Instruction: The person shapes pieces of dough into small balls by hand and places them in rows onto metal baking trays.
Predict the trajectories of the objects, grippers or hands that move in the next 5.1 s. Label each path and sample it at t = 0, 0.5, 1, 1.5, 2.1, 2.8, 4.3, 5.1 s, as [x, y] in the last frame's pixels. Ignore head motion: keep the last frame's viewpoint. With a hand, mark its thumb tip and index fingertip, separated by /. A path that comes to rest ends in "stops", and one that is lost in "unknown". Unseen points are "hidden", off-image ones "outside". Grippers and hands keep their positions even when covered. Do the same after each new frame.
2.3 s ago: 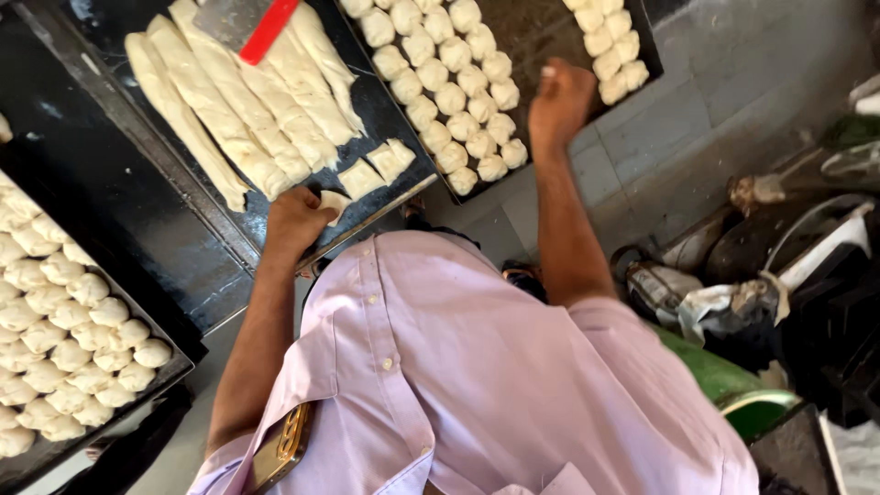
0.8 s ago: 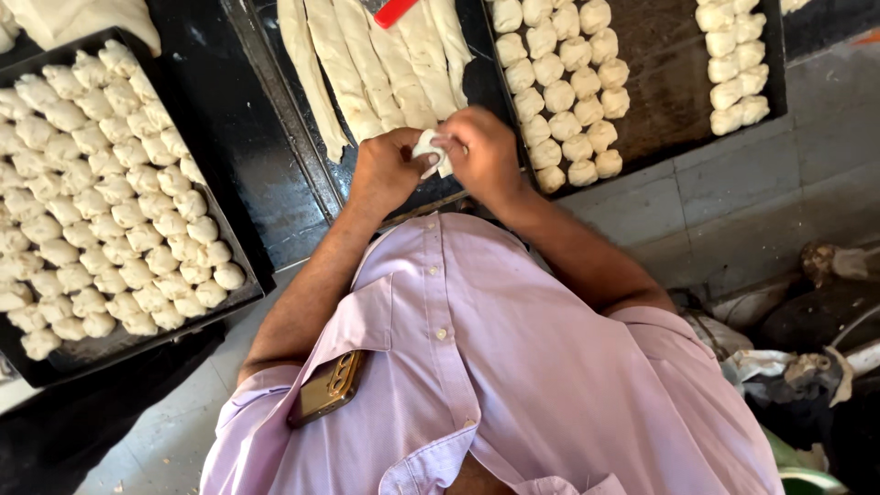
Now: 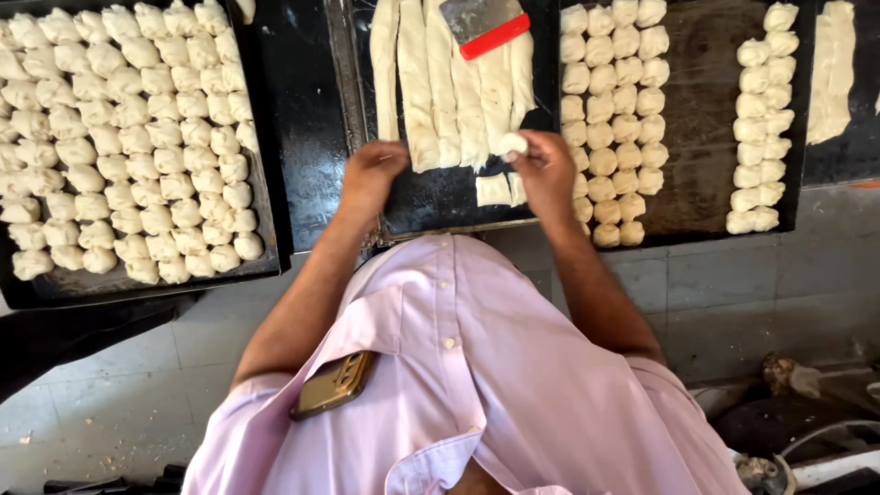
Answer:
small dough piece: [510, 144] [431, 62] outside outside [611, 130] [684, 221] [678, 203] [690, 200]
left hand: [402, 160]/[404, 152] [348, 175]/[349, 171] [319, 179]/[320, 170] [315, 177]/[314, 166] [402, 190]/[402, 184] [487, 194]/[484, 190] [470, 196]/[469, 193] [460, 200]/[459, 197]
right hand: [508, 157]/[518, 137] [438, 66]/[442, 47] outside unknown

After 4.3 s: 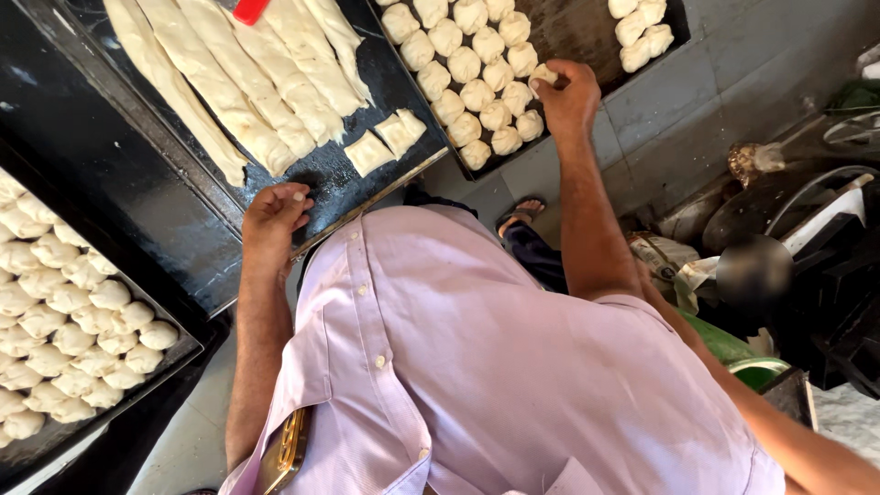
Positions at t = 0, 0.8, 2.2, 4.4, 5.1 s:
small dough piece: hidden hidden [362, 33] outside [580, 82]
left hand: [301, 194]/[302, 189] [297, 201]/[298, 196] [268, 217]/[268, 211] [195, 227]/[193, 218] [331, 164]/[320, 155]
right hand: [533, 85]/[549, 69] [369, 62]/[362, 58] [362, 39]/[344, 25] outside [580, 88]/[587, 68]

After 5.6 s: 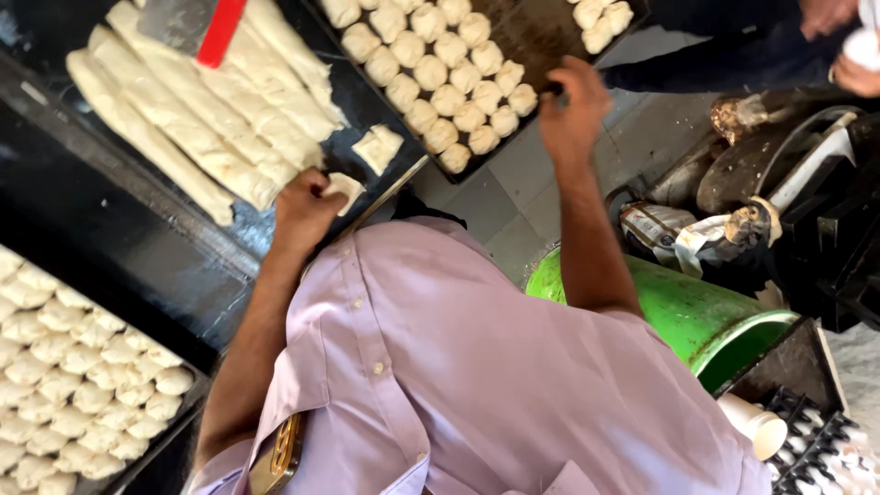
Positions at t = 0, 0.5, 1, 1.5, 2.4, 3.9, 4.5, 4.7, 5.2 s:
small dough piece: [342, 191] [277, 210] [250, 216] [281, 196] [266, 192] hidden hidden hidden hidden
small dough piece: [378, 147] [378, 147] [378, 147] [378, 147] [378, 147] [378, 147] [346, 155] [306, 198] [201, 207]
left hand: [344, 196]/[329, 191] [277, 221]/[264, 200] [256, 223]/[251, 198] [288, 218]/[259, 189] [282, 205]/[251, 179] [239, 197]/[237, 188] [280, 198]/[279, 189] [298, 206]/[287, 180] [206, 209]/[193, 197]
right hand: [547, 91]/[554, 75] [291, 199]/[281, 194] [256, 232]/[249, 225] [280, 192]/[279, 180] [269, 187]/[266, 179] outside [352, 162]/[342, 145] [316, 205]/[305, 181] [327, 162]/[321, 156]

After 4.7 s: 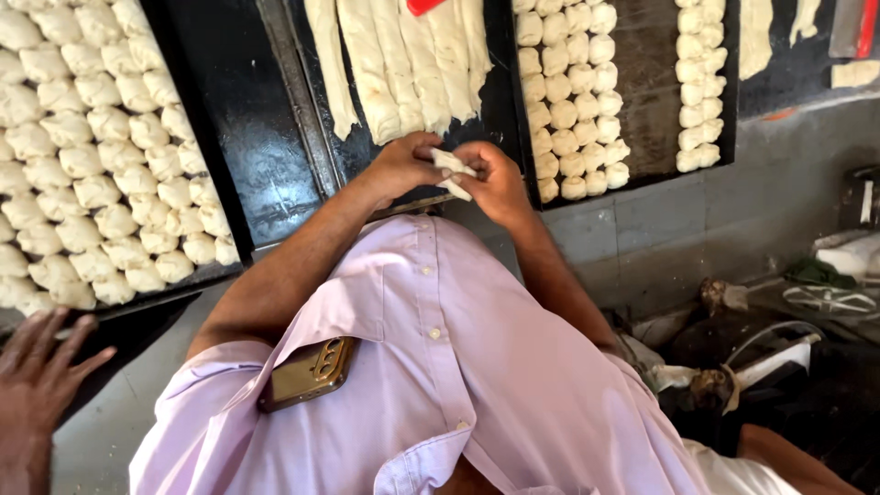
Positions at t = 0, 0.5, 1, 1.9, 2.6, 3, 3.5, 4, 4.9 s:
small dough piece: [451, 168] [371, 125] [388, 132] [418, 131] [410, 120] [417, 137] [457, 134] [444, 125] outside
left hand: [442, 170]/[441, 146] [369, 130]/[362, 114] [379, 139]/[380, 119] [403, 142]/[401, 105] [418, 133]/[417, 108] [412, 150]/[407, 135] [431, 168]/[431, 111] [424, 135]/[429, 117] [404, 135]/[401, 123]
right hand: [455, 178]/[460, 154] [470, 151]/[469, 144] [473, 79]/[466, 72] [416, 138]/[423, 103] [426, 125]/[413, 109] [421, 158]/[427, 152] [443, 149]/[447, 120] [439, 158]/[436, 139] outside

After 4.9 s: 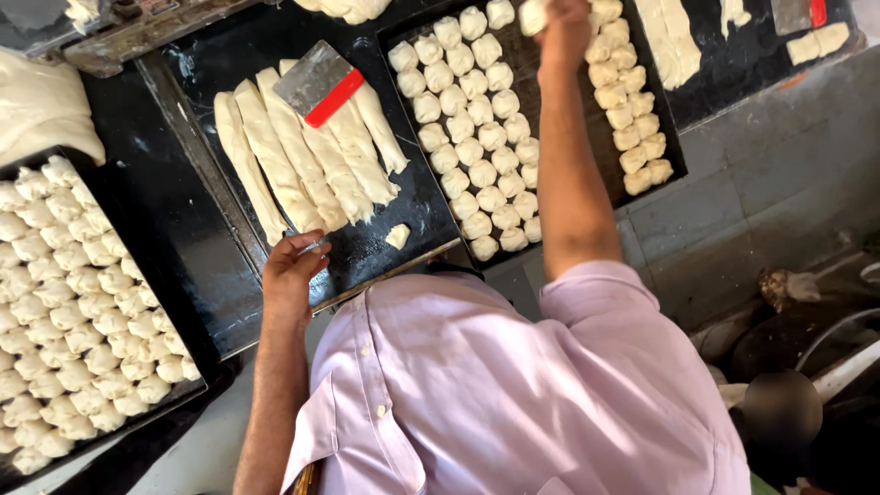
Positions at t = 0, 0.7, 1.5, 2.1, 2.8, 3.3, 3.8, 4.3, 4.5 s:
small dough piece: [532, 16] [505, 29] stops
small dough scrap: [397, 237] [370, 273] [314, 241] [341, 241] [324, 249] [332, 233] [370, 298] [333, 245] [326, 234]
left hand: [318, 249]/[316, 238] [348, 273]/[343, 252] [301, 248]/[298, 233] [320, 240]/[313, 231] [312, 249]/[311, 229] [325, 254]/[311, 225] [308, 249]/[308, 242] [333, 257]/[323, 233] [328, 242]/[334, 223]
right hand: outside [360, 271]/[353, 266] [370, 165]/[365, 162] [332, 251]/[327, 244] [320, 273]/[302, 265] [344, 234]/[338, 222] [372, 291]/[361, 299] [324, 243]/[330, 235] [324, 268]/[313, 253]

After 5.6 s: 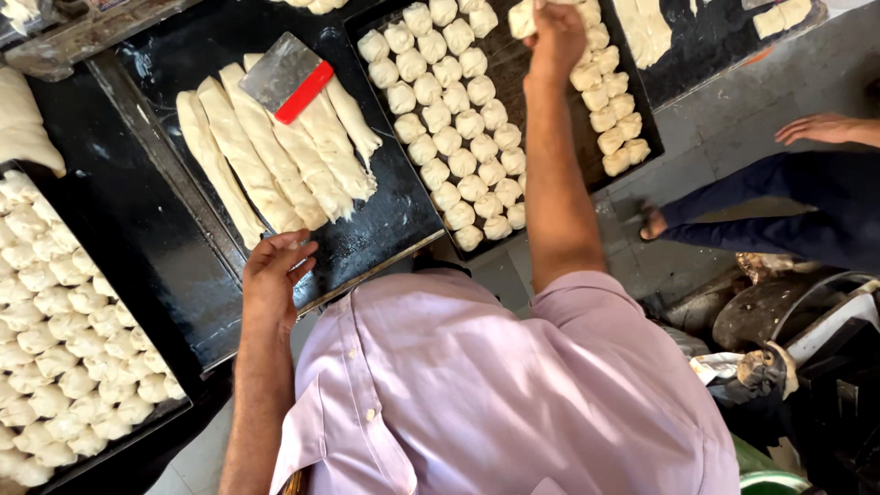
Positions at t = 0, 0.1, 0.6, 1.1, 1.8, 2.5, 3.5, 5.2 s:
small dough scrap: [523, 18] [489, 54] stops
long dough strip: [247, 154] [247, 154] [247, 154] [246, 182] [327, 249] [381, 246] [374, 244] [254, 302]
left hand: [294, 246]/[296, 235] [296, 246]/[300, 234] [288, 252]/[289, 242] [241, 281]/[246, 273] [309, 277]/[297, 259] [346, 283]/[342, 268] [334, 289]/[320, 273] [185, 378]/[169, 372]
right hand: [534, 10]/[538, 8] [534, 17]/[532, 25] [307, 230]/[292, 201] [200, 146]/[179, 101] [308, 277]/[291, 216] [457, 218]/[444, 204] [403, 259]/[375, 240] [295, 91]/[277, 88]

